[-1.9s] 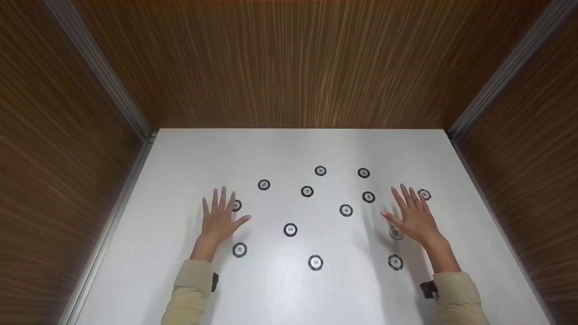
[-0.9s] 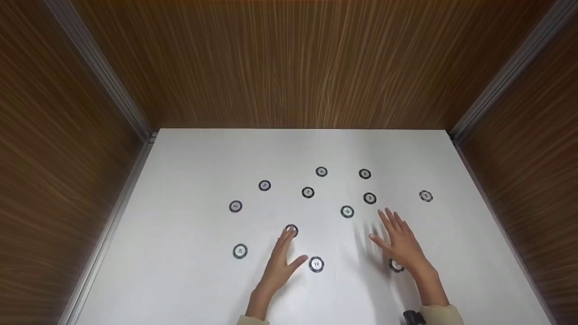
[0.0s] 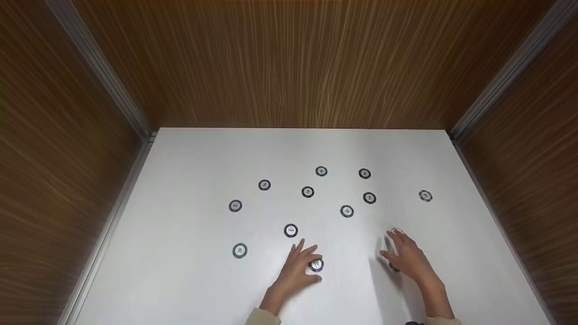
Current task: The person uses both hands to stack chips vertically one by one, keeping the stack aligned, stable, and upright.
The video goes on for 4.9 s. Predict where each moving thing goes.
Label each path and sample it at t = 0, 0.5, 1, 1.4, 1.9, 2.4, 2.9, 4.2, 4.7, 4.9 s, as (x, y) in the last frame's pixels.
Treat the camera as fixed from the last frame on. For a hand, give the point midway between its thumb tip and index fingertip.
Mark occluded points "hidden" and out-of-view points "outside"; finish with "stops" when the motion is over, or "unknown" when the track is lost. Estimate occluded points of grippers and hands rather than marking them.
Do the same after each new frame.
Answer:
blue poker chip: (316, 264) (316, 264) (316, 264) (317, 263) (321, 259) (325, 254) (328, 251) (336, 245) stops
dark blue poker chip: (395, 265) (395, 265) (396, 262) (394, 262) (392, 261) (390, 255) (386, 251) (368, 235) (357, 233) (354, 233)
left hand: (326, 264) (324, 261) (319, 261) (320, 261) (324, 257) (328, 253) (331, 249) (339, 243) stops
right hand: (390, 239) (393, 249) (394, 253) (393, 256) (393, 259) (390, 255) (385, 249) (365, 234) (356, 234) (353, 232)

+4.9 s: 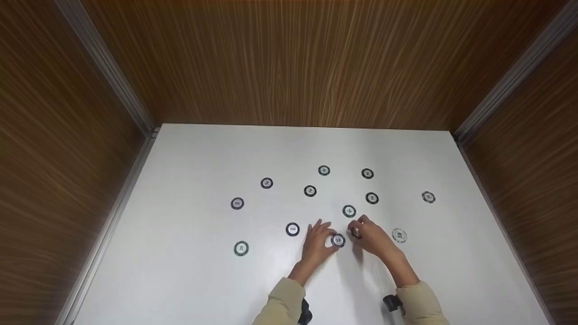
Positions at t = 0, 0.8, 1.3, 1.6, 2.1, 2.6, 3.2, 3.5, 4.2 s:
dark blue poker chip: (356, 233) (348, 231) (345, 232) (344, 233) (340, 233) stops
right hand: (355, 232) (348, 231) (345, 232) stops

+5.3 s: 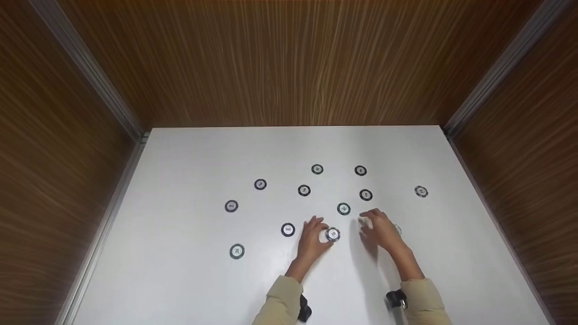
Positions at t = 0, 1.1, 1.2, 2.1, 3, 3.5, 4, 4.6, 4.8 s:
white poker chip: (397, 230) (392, 229) (392, 229) (388, 229) (374, 229) (360, 227) (346, 230) (336, 234) (333, 234)
right hand: (366, 219) (395, 226) (395, 226) (389, 225) (372, 227) (357, 226) (346, 228) (335, 233) (333, 232)

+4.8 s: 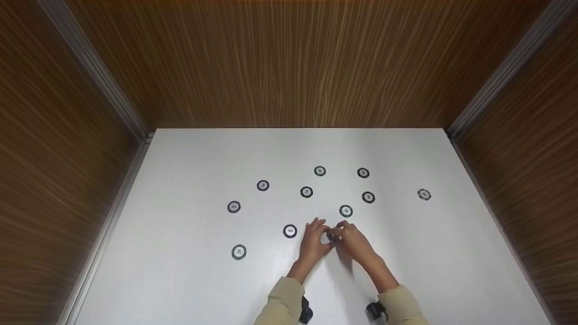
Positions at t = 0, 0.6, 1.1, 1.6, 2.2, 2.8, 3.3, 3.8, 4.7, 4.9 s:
right hand: (335, 234) (335, 235) (334, 235) (335, 235) (336, 234) (339, 231) (349, 211) (354, 204) (347, 211) (347, 210)

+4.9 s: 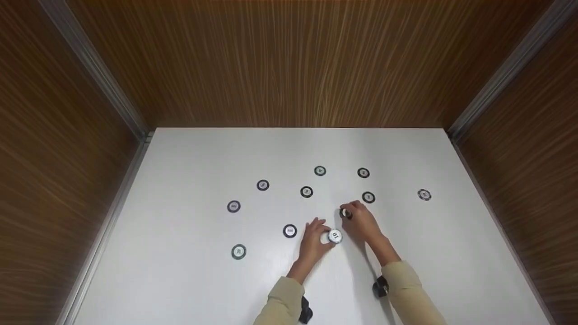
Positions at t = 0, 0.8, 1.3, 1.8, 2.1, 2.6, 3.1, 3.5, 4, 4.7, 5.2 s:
green poker chip: (346, 213) (347, 218) (345, 224) (341, 229) (338, 232) (337, 234) stops
right hand: (347, 210) (347, 217) (345, 222) (339, 228) (338, 231) stops

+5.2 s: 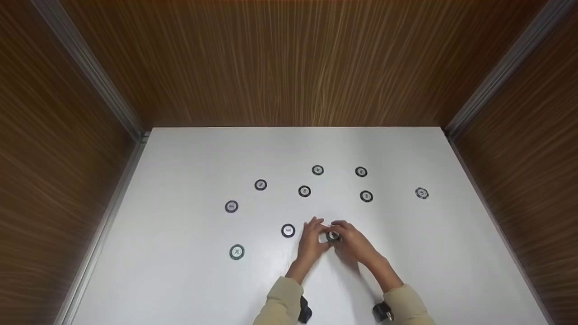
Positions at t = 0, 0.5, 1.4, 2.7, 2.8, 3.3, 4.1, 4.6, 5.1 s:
black poker chip: (366, 196) (366, 196) (364, 201) (362, 206) (361, 209) (357, 216) (348, 224) (339, 229) (334, 234)
right hand: (335, 233) (350, 214) (366, 196) (363, 203) (362, 205) (358, 213) (348, 221) (340, 227) (336, 232)

